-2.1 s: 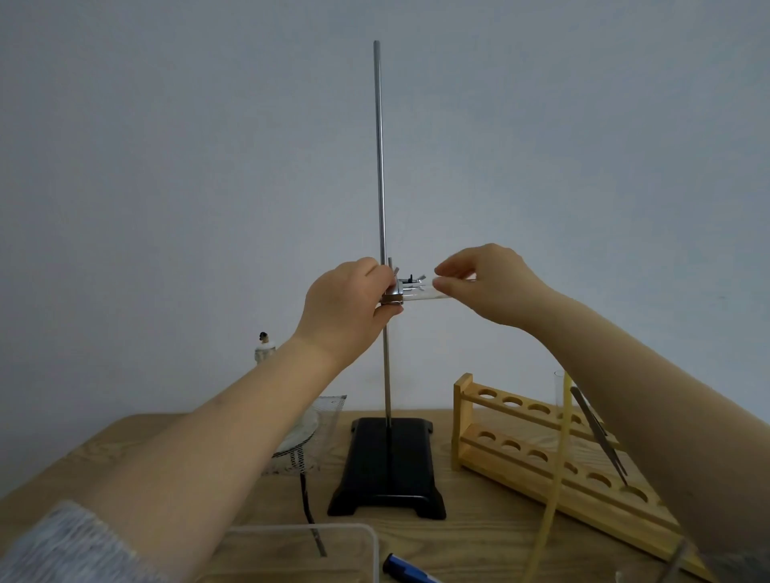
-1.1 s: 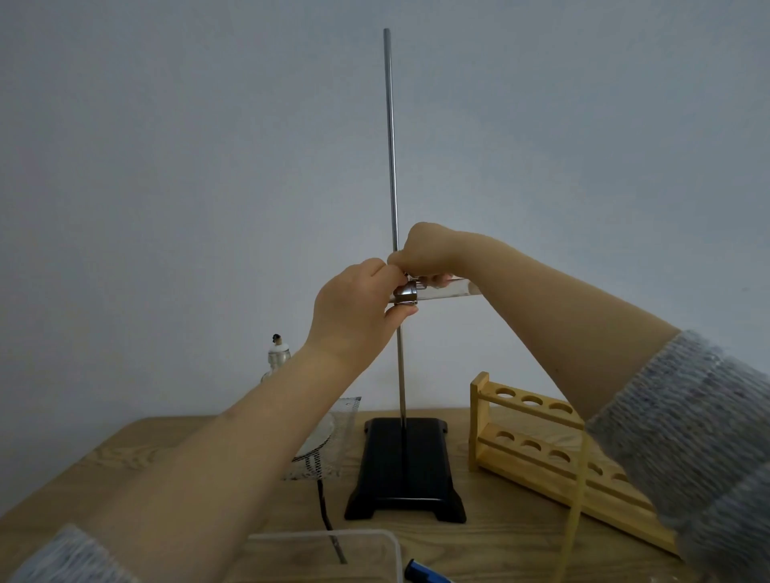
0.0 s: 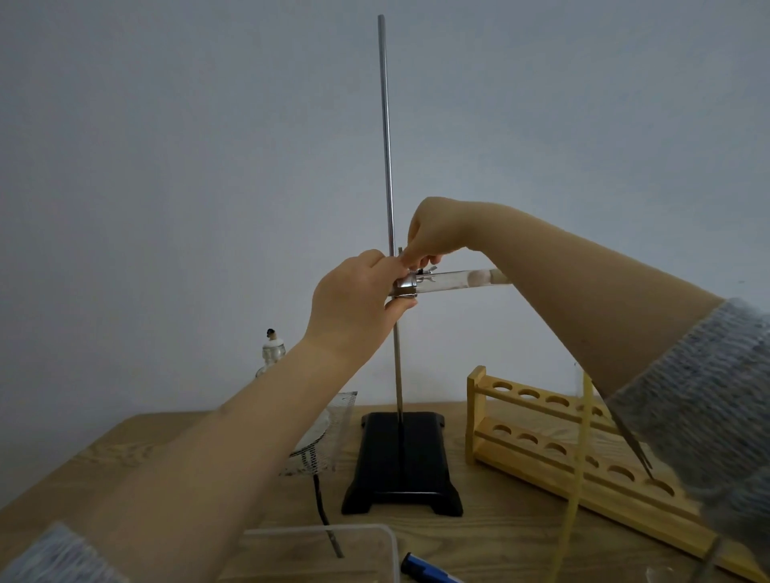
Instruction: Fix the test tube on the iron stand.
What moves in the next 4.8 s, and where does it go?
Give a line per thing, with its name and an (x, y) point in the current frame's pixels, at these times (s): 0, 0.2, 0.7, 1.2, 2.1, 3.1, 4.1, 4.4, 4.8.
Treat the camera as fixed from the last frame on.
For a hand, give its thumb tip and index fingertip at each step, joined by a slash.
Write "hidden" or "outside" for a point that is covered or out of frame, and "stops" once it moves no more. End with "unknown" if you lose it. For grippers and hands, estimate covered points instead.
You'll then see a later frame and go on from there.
glass test tube with stopper and yellow hose: (436, 282) (435, 283) (434, 283) (433, 285) (434, 281) (427, 282) (427, 280) (419, 267) (419, 267)
left hand: (412, 300)/(396, 280) (412, 300)/(396, 281) (411, 301)/(401, 276) (410, 298)/(403, 273) (402, 295)/(401, 264) (383, 287)/(388, 266) (349, 299)/(363, 281) (322, 358)/(340, 340) (187, 462)/(211, 436)
right hand: (397, 268)/(416, 271) (385, 240)/(399, 253) (392, 254)/(411, 259) (403, 254)/(424, 257) (416, 264)/(429, 278) (437, 286)/(432, 275) (443, 292)/(433, 289) (394, 355)/(387, 345) (276, 471)/(274, 455)

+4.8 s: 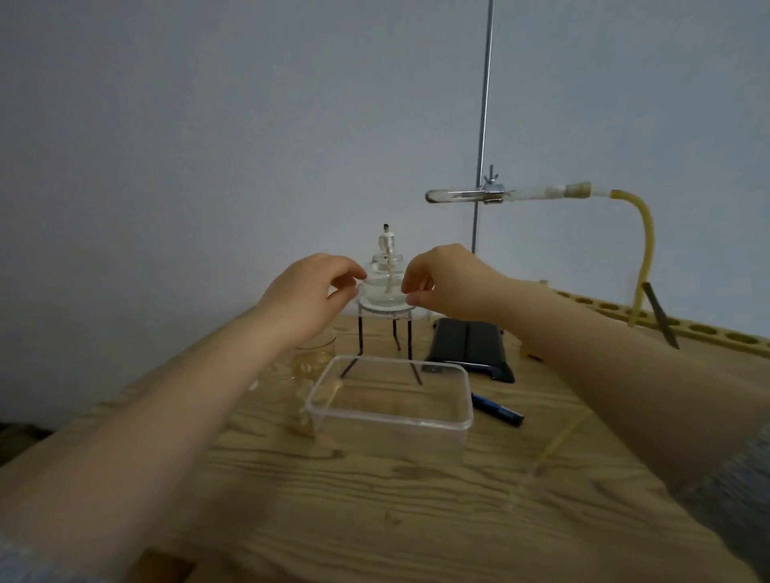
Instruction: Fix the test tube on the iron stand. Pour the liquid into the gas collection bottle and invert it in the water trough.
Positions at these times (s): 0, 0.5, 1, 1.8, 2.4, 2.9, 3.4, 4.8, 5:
glass beaker with spout: (313, 358) (313, 358) (313, 358) (316, 359) (306, 353) (289, 345) (284, 339) stops
small glass gas collection bottle: hidden (291, 398) (288, 399) (275, 386) (265, 386) stops
left hand: (356, 281)/(366, 272) (288, 353)/(284, 334) (292, 422)/(288, 370) (300, 395)/(288, 370) (287, 392)/(268, 366) (283, 393)/(265, 372) (280, 393)/(269, 379) (284, 394)/(265, 373) (284, 394)/(265, 372)
right hand: (405, 295)/(401, 290) (326, 353)/(328, 324) (297, 362)/(329, 316) (294, 365)/(320, 328) (293, 376)/(294, 321) (286, 373)/(274, 317) (282, 366)/(267, 311) (287, 361)/(268, 308) (287, 361)/(269, 307)

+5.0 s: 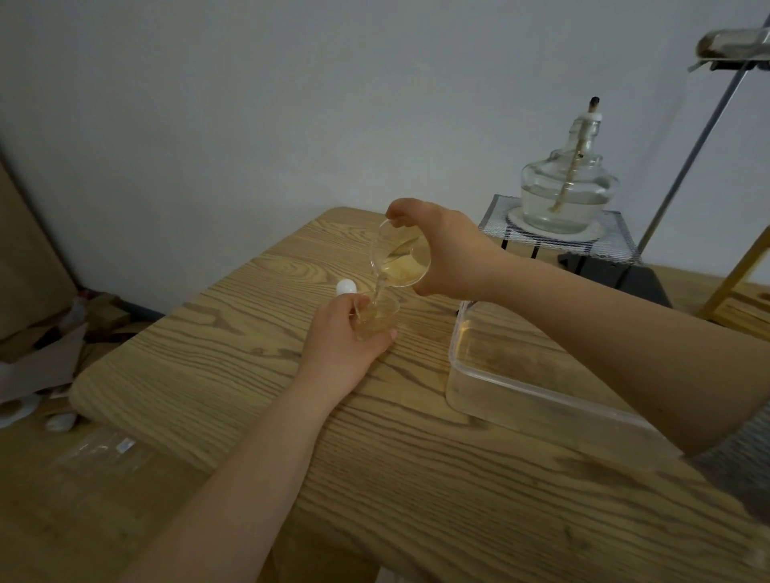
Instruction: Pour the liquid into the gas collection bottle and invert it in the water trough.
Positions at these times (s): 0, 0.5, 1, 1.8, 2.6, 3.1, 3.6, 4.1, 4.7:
glass beaker with spout: (403, 254) (402, 257) (400, 261) (403, 269) (414, 289) (417, 295) (440, 288) stops
small glass gas collection bottle: (377, 317) (375, 318) (376, 318) (377, 320) (375, 319) (379, 319) (390, 316) (420, 307) (490, 300)
left hand: (398, 331)/(369, 297) (402, 331)/(374, 300) (403, 330)/(379, 303) (401, 333)/(382, 310) (400, 330)/(381, 311) (403, 330)/(383, 307) (413, 331)/(396, 302) (449, 323)/(421, 285) (516, 317)/(492, 277)
right hand: (408, 292)/(387, 216) (410, 293)/(387, 217) (410, 297)/(384, 223) (415, 297)/(383, 226) (405, 305)/(419, 244) (401, 297)/(430, 241) (426, 294)/(455, 253) (503, 309)/(496, 295) (547, 427)/(540, 396)

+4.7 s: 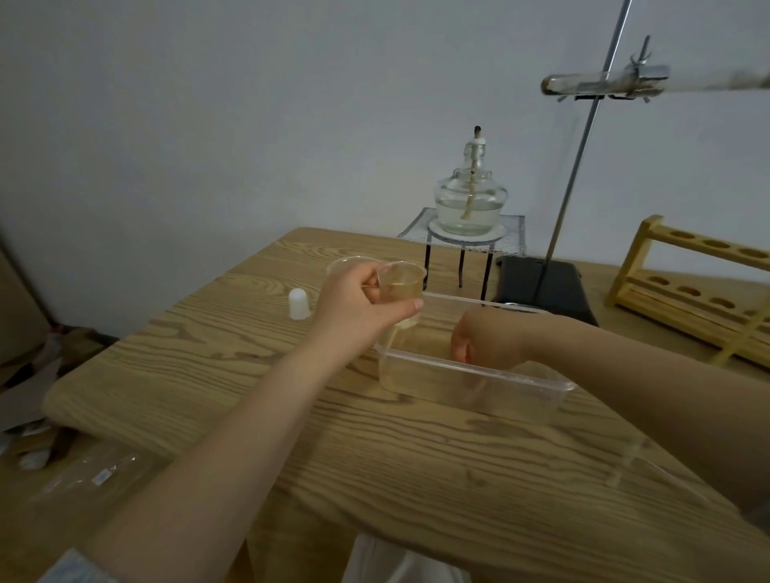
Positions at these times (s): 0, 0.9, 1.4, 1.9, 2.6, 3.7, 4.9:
small glass gas collection bottle: (402, 292) (428, 293) (431, 299) (433, 305) (438, 313) stops
clear glass cover plate: hidden hidden (479, 342) (483, 304) (463, 297) (445, 302) (441, 298)
left hand: (422, 303)/(404, 273) (449, 305)/(430, 270) (454, 312)/(431, 270) (456, 319)/(430, 281) (464, 329)/(435, 289) (476, 332)/(447, 298) (471, 330)/(445, 293)
right hand: (461, 396)/(458, 372) (459, 375)/(460, 357) (469, 339)/(471, 337) (506, 297)/(493, 292) (479, 297)/(474, 293) (456, 308)/(448, 309) (449, 303)/(443, 312)

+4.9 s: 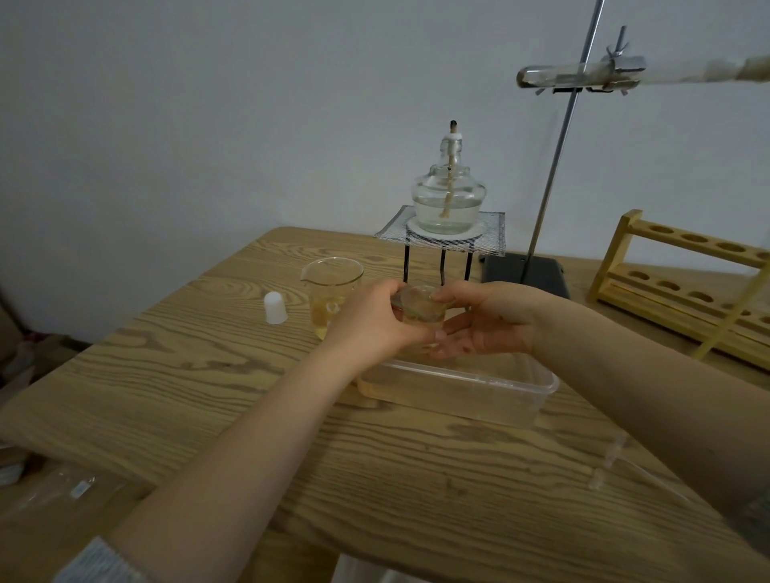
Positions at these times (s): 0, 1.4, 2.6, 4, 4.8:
small glass gas collection bottle: (420, 316) (432, 311) (441, 307) (450, 312) (444, 342)
clear glass cover plate: (420, 299) (442, 288) (457, 306) (446, 339) hidden
left hand: (450, 333)/(424, 294) (437, 280)/(443, 312) (454, 299)/(417, 305) (448, 326)/(462, 267) (447, 311)/(439, 305)
right hand: (428, 305)/(422, 314) (442, 294)/(428, 305) (451, 319)/(424, 307) (447, 284)/(446, 321) (433, 319)/(443, 346)

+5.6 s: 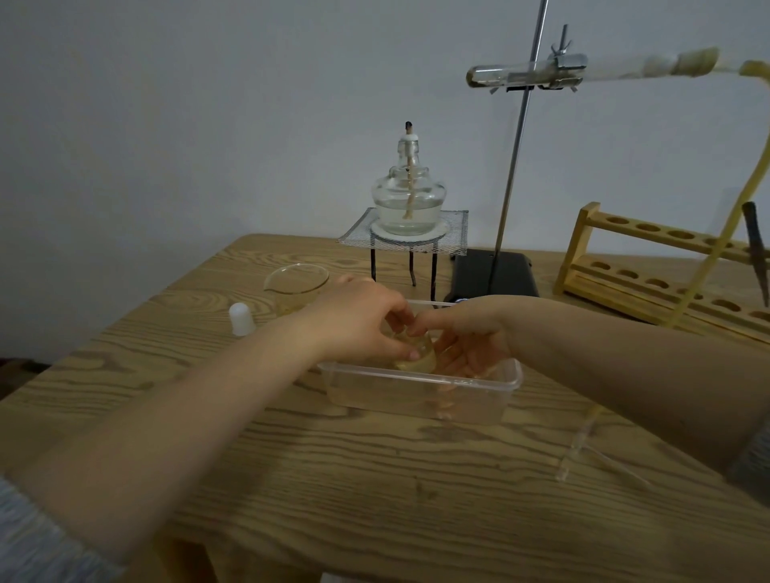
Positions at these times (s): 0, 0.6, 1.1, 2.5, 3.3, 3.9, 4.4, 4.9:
small glass gas collection bottle: (414, 353) (416, 354) (415, 357) (413, 374) stops
left hand: (427, 352)/(419, 319) (429, 356)/(424, 322) (431, 362)/(426, 328) (425, 368)/(423, 340) (417, 316)/(419, 312) (409, 324)/(409, 319) (421, 322)/(430, 302) (447, 297)/(456, 282)
right hand: (406, 340)/(427, 361) (411, 345)/(431, 358) (416, 346)/(419, 352) (415, 357)/(414, 357) (419, 322)/(420, 319) (434, 333)/(428, 329) (440, 347)/(426, 321) (506, 281)/(505, 284)

